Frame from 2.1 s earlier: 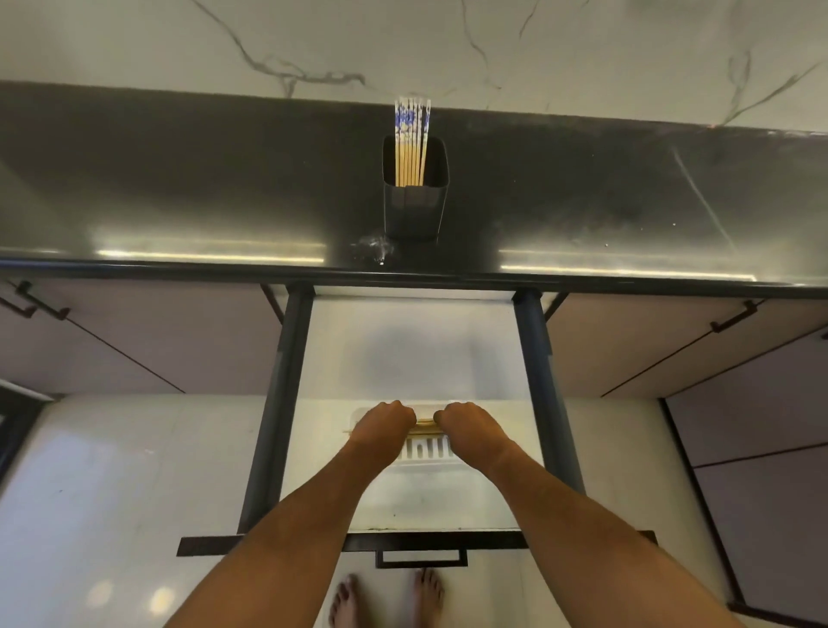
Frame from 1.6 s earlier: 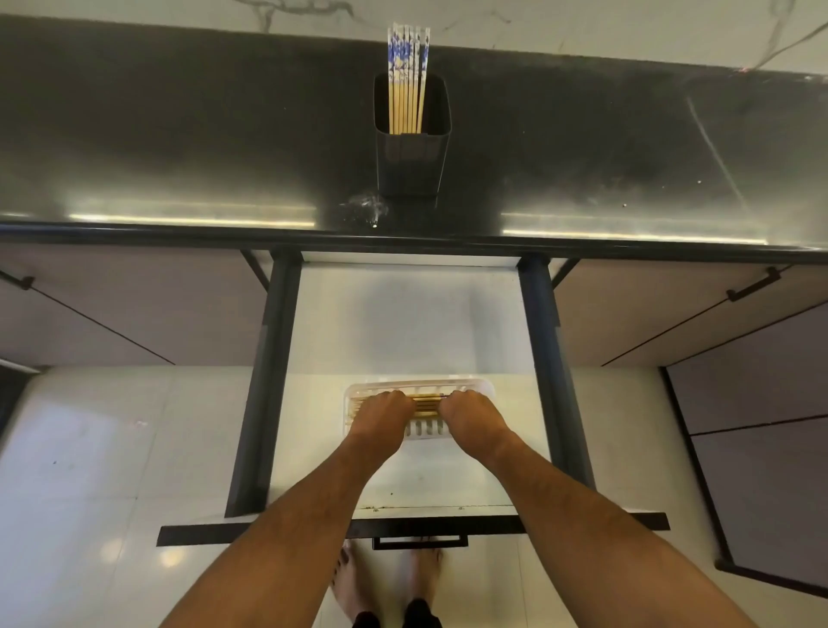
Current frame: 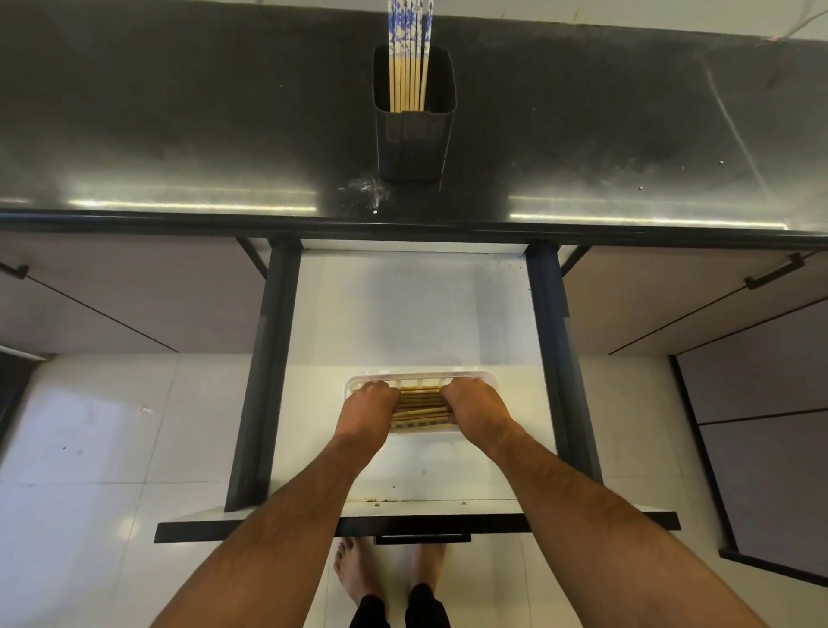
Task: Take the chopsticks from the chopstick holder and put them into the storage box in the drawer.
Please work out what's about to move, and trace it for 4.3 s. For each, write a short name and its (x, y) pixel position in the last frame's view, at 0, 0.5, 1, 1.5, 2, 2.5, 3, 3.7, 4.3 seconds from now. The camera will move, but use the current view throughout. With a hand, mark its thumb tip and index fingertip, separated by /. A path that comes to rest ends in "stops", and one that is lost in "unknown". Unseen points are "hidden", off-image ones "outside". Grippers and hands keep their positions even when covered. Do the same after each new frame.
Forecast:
bunch of bamboo chopsticks with blue-white tops: (419, 404) (423, 408) (424, 410) (421, 423) stops
bunch of bamboo chopsticks with blue-white tops: (409, 75) (409, 75) (409, 75) (409, 75) (409, 75) (409, 75) (409, 81) (410, 86) (415, 34)
left hand: (388, 408)/(396, 409) (388, 409)/(397, 414) (392, 404)/(398, 396) (409, 319)/(391, 279) (374, 106)/(354, 42) outside (399, 9)/(391, 5) (387, 11)/(387, 22) outside
right hand: (451, 402)/(447, 398) (451, 398)/(451, 396) (446, 399)/(452, 389) (435, 320)/(465, 276) (423, 123)/(467, 55) (412, 20)/outside (416, 9)/outside (410, 18)/outside outside

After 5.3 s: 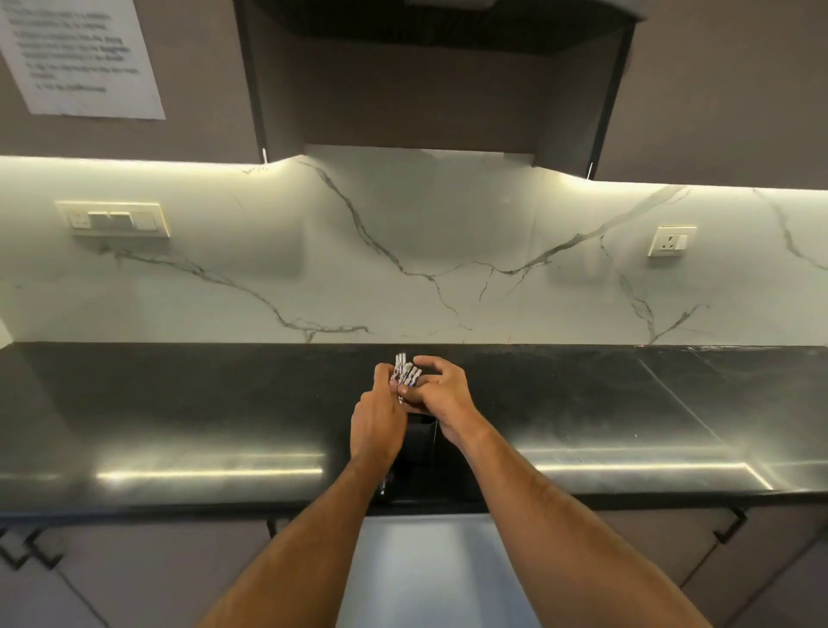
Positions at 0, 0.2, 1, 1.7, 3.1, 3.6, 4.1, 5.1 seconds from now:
bunch of bamboo chopsticks with blue-white tops: (399, 401) (347, 503) (400, 549) (405, 573) outside outside outside hidden
left hand: (395, 384)/(399, 378) (388, 460)/(386, 439) (426, 553)/(422, 549) (426, 584)/(427, 585) outside outside outside (404, 592)/(388, 537)
right hand: (396, 389)/(408, 363) (391, 455)/(390, 435) (462, 484)/(448, 511) (457, 587)/(456, 581) outside outside outside (430, 589)/(452, 529)

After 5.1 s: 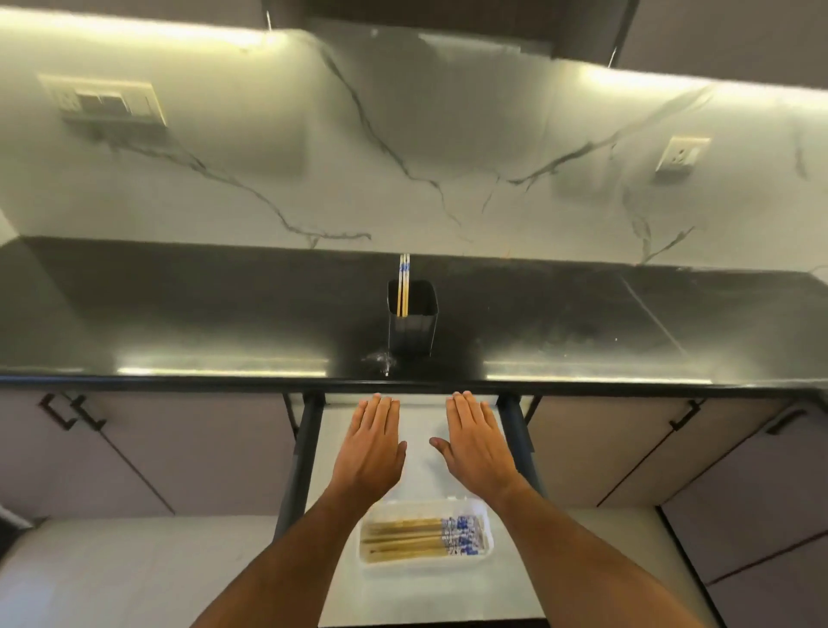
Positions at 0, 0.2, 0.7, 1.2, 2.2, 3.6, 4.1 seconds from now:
small bunch of bamboo chopsticks with blue-white tops: (404, 298) (404, 298) (404, 298) (404, 298) (401, 304) (432, 279) (414, 320)
left hand: (408, 434)/(395, 396) (407, 387)/(392, 346) (415, 284)/(403, 249) (408, 270)/(394, 247) (397, 276)/(401, 269) (434, 271)/(445, 283) (411, 314)/(427, 323)
right hand: (430, 433)/(449, 393) (432, 383)/(455, 345) (433, 283)/(453, 250) (414, 270)/(426, 244) (401, 266)/(403, 255) (462, 240)/(469, 222) (448, 283)/(458, 260)

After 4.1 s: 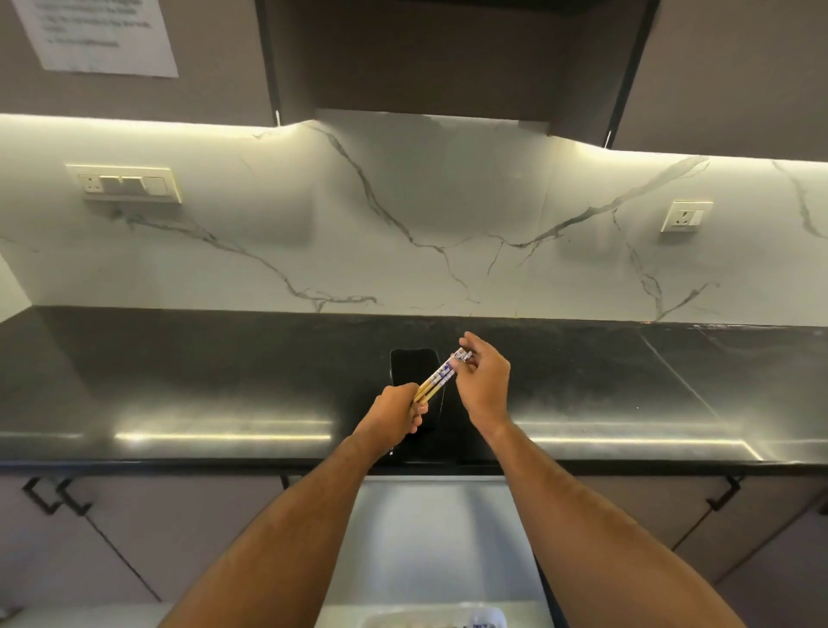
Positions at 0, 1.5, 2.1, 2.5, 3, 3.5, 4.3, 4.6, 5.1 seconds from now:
small bunch of bamboo chopsticks with blue-white tops: (419, 398) (432, 621) outside outside outside hidden hidden hidden hidden
white plastic storage box: (435, 620) (435, 620) (435, 620) (435, 620) (435, 620) (435, 620) outside stops
left hand: (416, 396)/(432, 405) (396, 626)/(401, 627) outside outside outside (382, 605)/(371, 588) (356, 609)/outside (354, 614)/outside (361, 622)/outside
right hand: (454, 362)/(464, 338) (471, 621)/(465, 621) outside/(456, 627) outside outside/(452, 626) (485, 588)/(484, 588) (518, 590)/(503, 620) (517, 596)/outside (504, 602)/outside

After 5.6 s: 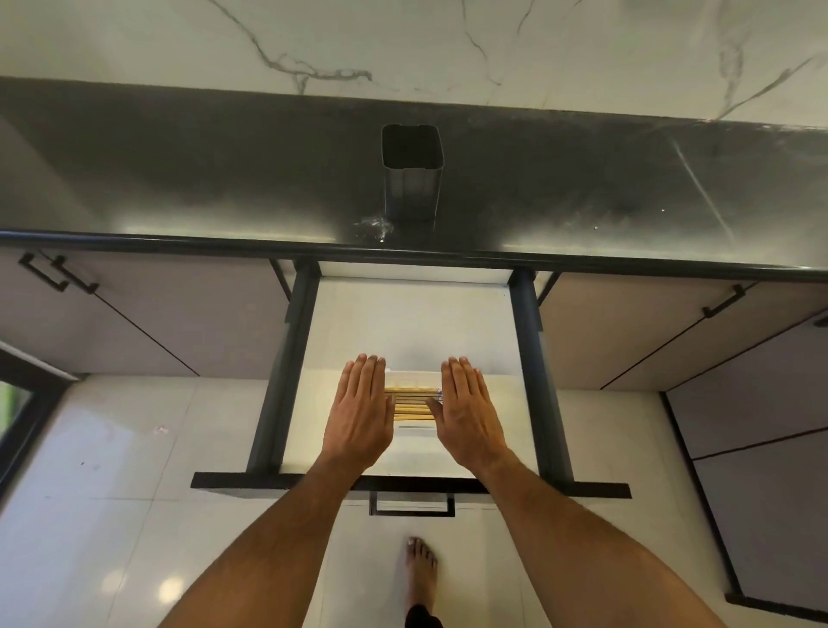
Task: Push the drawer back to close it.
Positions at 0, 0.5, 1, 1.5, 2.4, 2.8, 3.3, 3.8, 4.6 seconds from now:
white-lined kitchen drawer with black handle: (411, 378) (411, 378) (411, 378) (411, 375) (411, 295) (412, 282) stops
left hand: (393, 397)/(380, 364) (377, 507)/(372, 464) (392, 550)/(394, 513) (386, 551)/(396, 509) (396, 411)/(400, 376) (400, 347)/(403, 320) (399, 321)/(404, 299) (398, 318)/(404, 299) (410, 317)/(414, 280)
right hand: (429, 400)/(447, 367) (419, 501)/(439, 458) (423, 547)/(421, 517) (429, 520)/(422, 492) (425, 386)/(422, 368) (425, 333)/(423, 318) (427, 309)/(425, 294) (426, 299)/(425, 292) (422, 318)/(423, 290)

